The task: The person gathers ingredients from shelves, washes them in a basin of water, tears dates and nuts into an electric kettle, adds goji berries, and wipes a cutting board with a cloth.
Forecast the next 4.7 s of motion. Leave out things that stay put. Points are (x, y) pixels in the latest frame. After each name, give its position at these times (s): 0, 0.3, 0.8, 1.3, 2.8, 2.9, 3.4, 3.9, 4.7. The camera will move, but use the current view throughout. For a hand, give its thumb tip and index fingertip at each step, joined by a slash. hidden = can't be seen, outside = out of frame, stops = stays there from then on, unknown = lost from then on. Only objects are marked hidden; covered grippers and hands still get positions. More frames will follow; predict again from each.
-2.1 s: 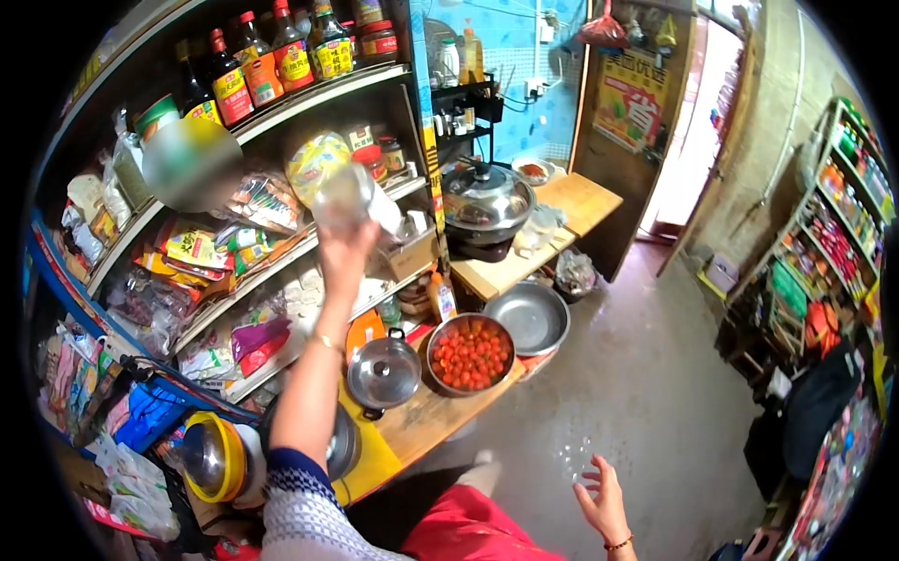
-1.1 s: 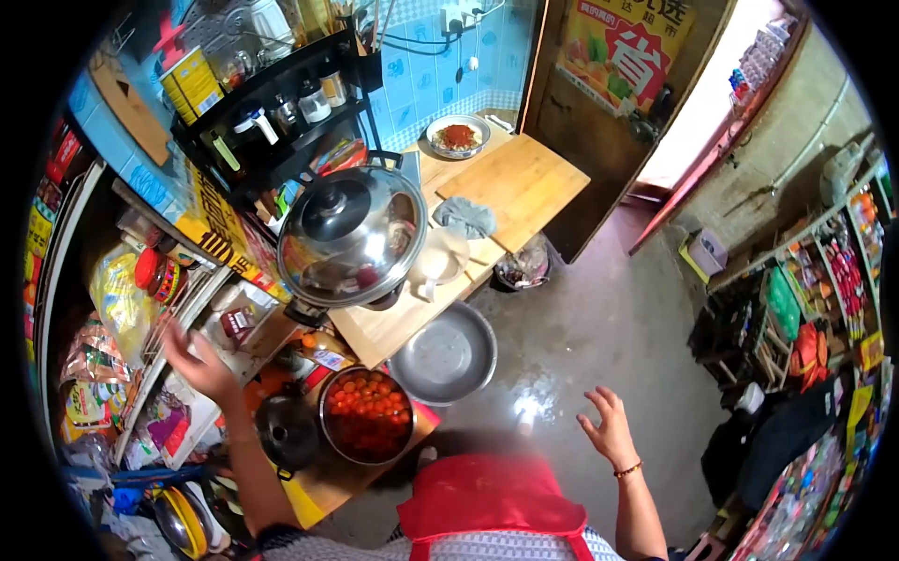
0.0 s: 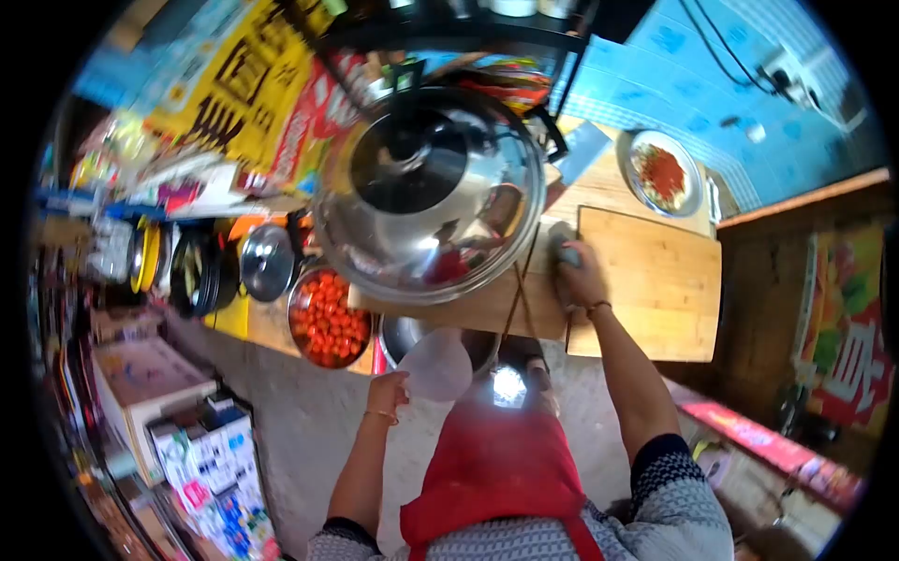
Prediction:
translucent plastic water scoop: (437, 366) (440, 357) (405, 446) (389, 525) hidden hidden hidden hidden hidden
grey-blue cloth: (563, 250) (457, 388) (420, 395) (394, 490) (623, 357) (649, 353) (654, 332) (654, 323) (649, 343)
left hand: (403, 375)/(406, 371) (424, 398)/(431, 399) (374, 482)/(357, 458) (354, 538)/(336, 530) unknown
right hand: (563, 266)/(562, 246) (476, 419)/(453, 396) (430, 404)/(407, 368) (389, 501)/(373, 492) (633, 358)/(633, 336) (655, 361)/(654, 346) (662, 350)/(669, 337) (659, 338)/(666, 321) (655, 343)/(667, 318)

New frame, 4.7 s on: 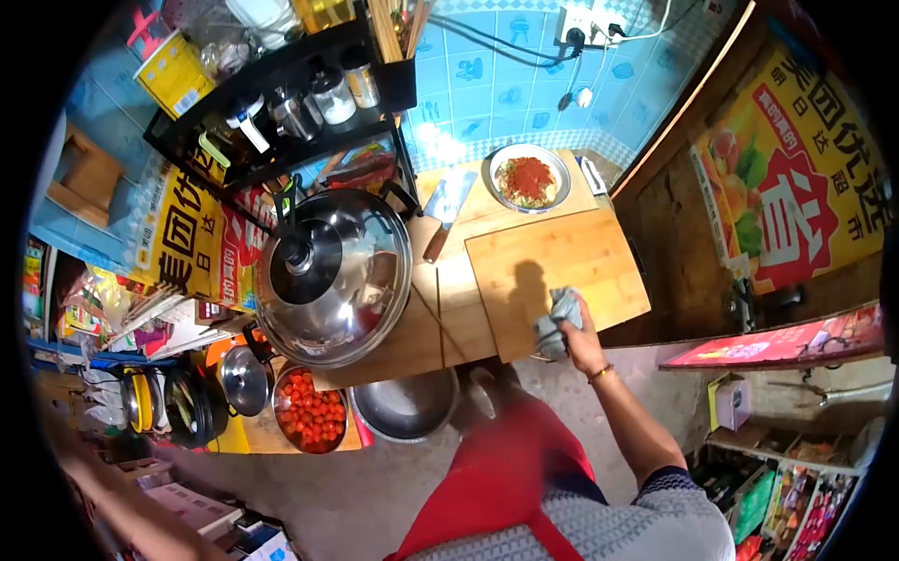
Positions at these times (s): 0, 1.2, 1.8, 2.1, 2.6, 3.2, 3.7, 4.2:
grey-blue cloth: (558, 321) (512, 325) (567, 276) (589, 280) (573, 265) (446, 196) (444, 253) (356, 384)
pair of wooden chopsticks: (440, 317) (452, 319) (482, 351) (527, 284) (518, 282) stops
cleaver with wooden handle: (448, 208) (448, 208) (448, 208) (448, 208) (450, 208) (465, 406) (456, 441) (446, 479)
right hand: (556, 319)/(562, 294) (515, 318)/(510, 302) (565, 256)/(565, 252) (586, 265)/(587, 256) (583, 241)/(569, 238) (421, 200)/(418, 184) (421, 286)/(418, 262) (364, 398)/(343, 387)

